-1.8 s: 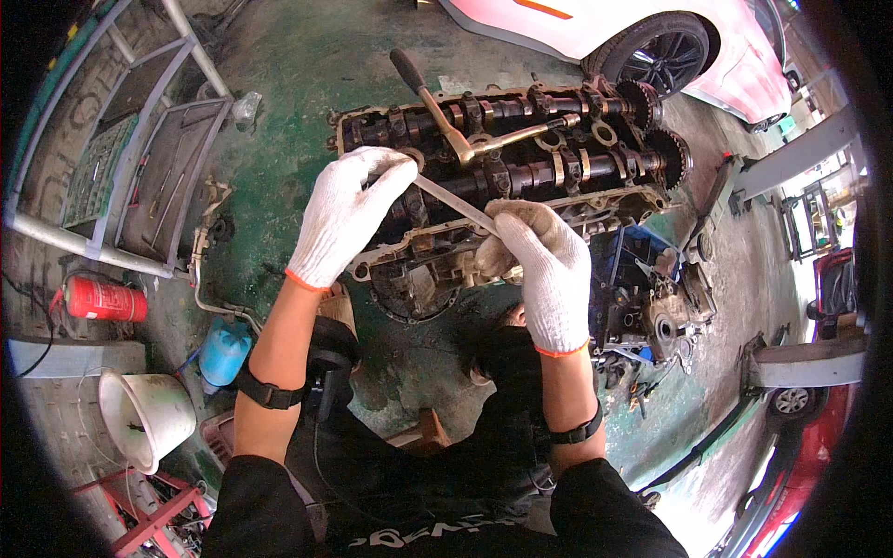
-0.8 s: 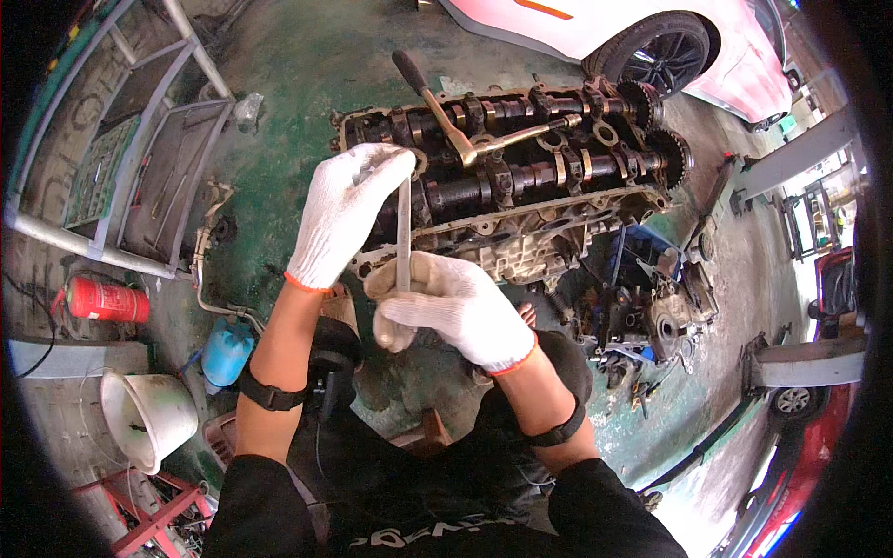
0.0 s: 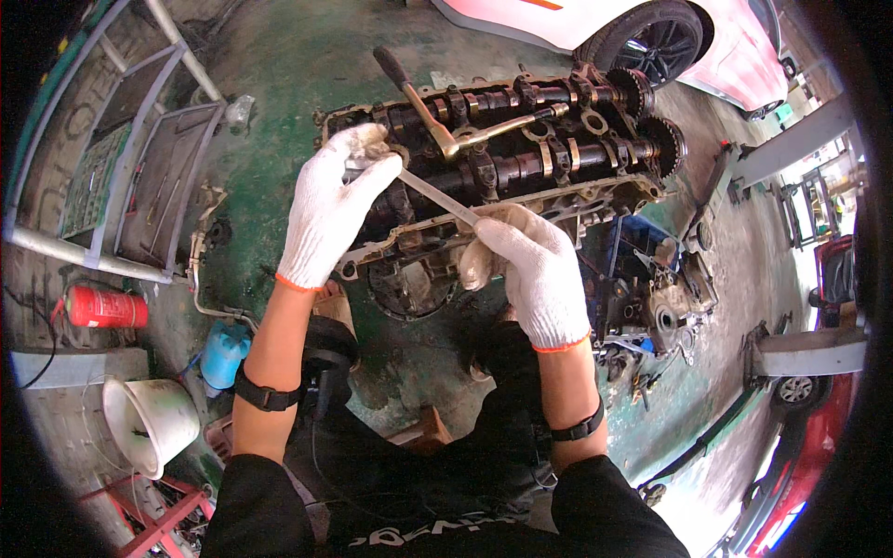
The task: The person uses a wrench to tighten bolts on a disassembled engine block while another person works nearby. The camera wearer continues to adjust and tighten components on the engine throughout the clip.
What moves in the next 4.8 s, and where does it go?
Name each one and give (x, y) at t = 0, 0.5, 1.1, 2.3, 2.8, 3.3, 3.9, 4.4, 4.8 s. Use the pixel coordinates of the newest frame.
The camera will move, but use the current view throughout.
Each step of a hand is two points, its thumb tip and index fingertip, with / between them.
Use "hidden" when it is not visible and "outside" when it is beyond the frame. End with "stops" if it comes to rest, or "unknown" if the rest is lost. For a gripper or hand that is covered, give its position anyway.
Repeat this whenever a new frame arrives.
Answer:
silver wrench: (444, 201) (443, 205) (393, 230) (434, 208) (390, 233) (405, 224) (426, 212) (415, 219) (378, 232)
left hand: (390, 153)/(383, 144) (389, 166)/(383, 163) (389, 164)/(383, 159) (387, 167)/(383, 167) (390, 167)/(387, 161) (384, 161)/(381, 162) (383, 169)/(380, 170) (386, 165)/(383, 167) (387, 165)/(386, 165)
right hand: (485, 221)/(464, 222) (492, 229)/(468, 224) (381, 287)/(367, 281) (462, 239)/(444, 235) (368, 289)/(361, 287) (394, 285)/(384, 278) (448, 239)/(434, 229) (432, 249)/(410, 247) (349, 283)/(339, 276)

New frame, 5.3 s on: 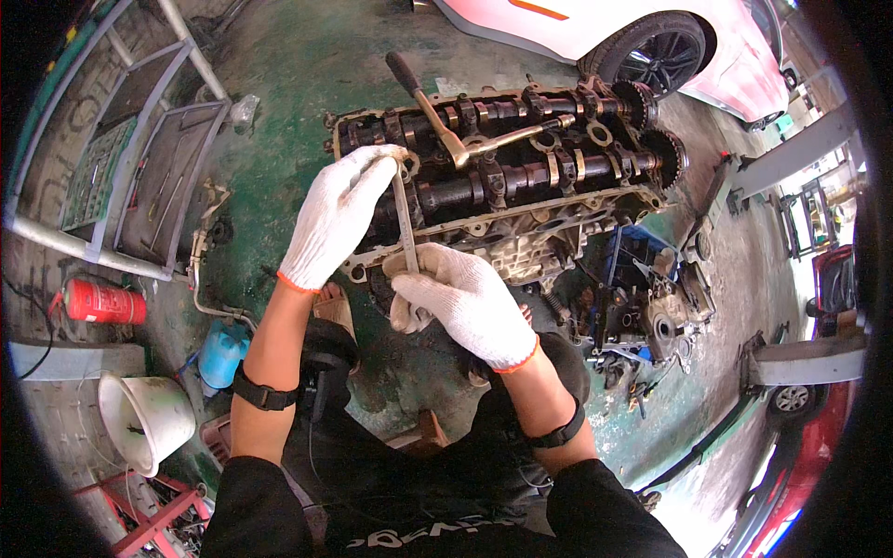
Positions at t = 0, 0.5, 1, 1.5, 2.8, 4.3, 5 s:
silver wrench: (406, 225) (448, 210) (446, 217) (393, 237) (396, 239) (400, 237) (442, 219)
left hand: (389, 165)/(396, 159) (397, 169)/(393, 172) (408, 166)/(400, 170) (403, 165)/(396, 166) (403, 168)/(398, 165) stops
right hand: (398, 281)/(386, 278) (487, 219)/(466, 211) (478, 231)/(460, 226) (375, 292)/(363, 278) (376, 289)/(369, 289) (394, 311)/(382, 307) (474, 254)/(447, 251)

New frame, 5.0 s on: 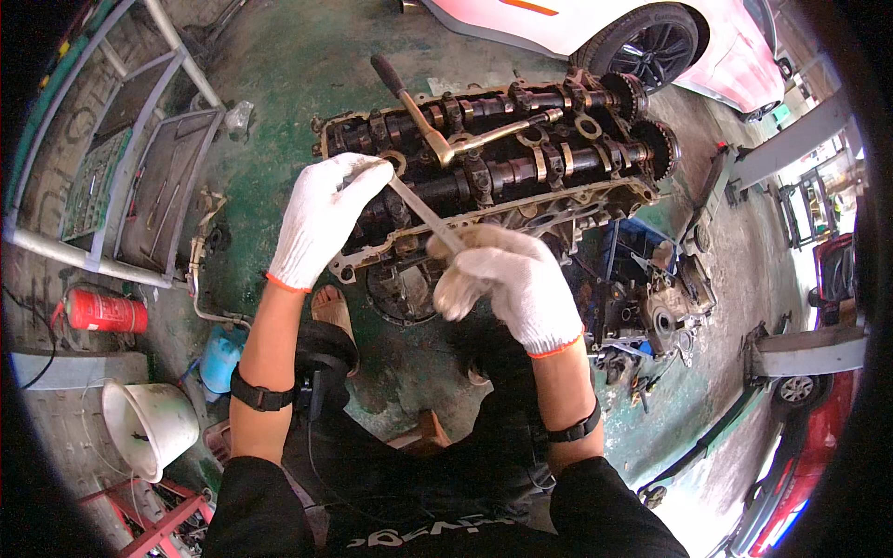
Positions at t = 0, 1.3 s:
right hand: (461, 252)/(435, 250) (479, 229)/(457, 222)

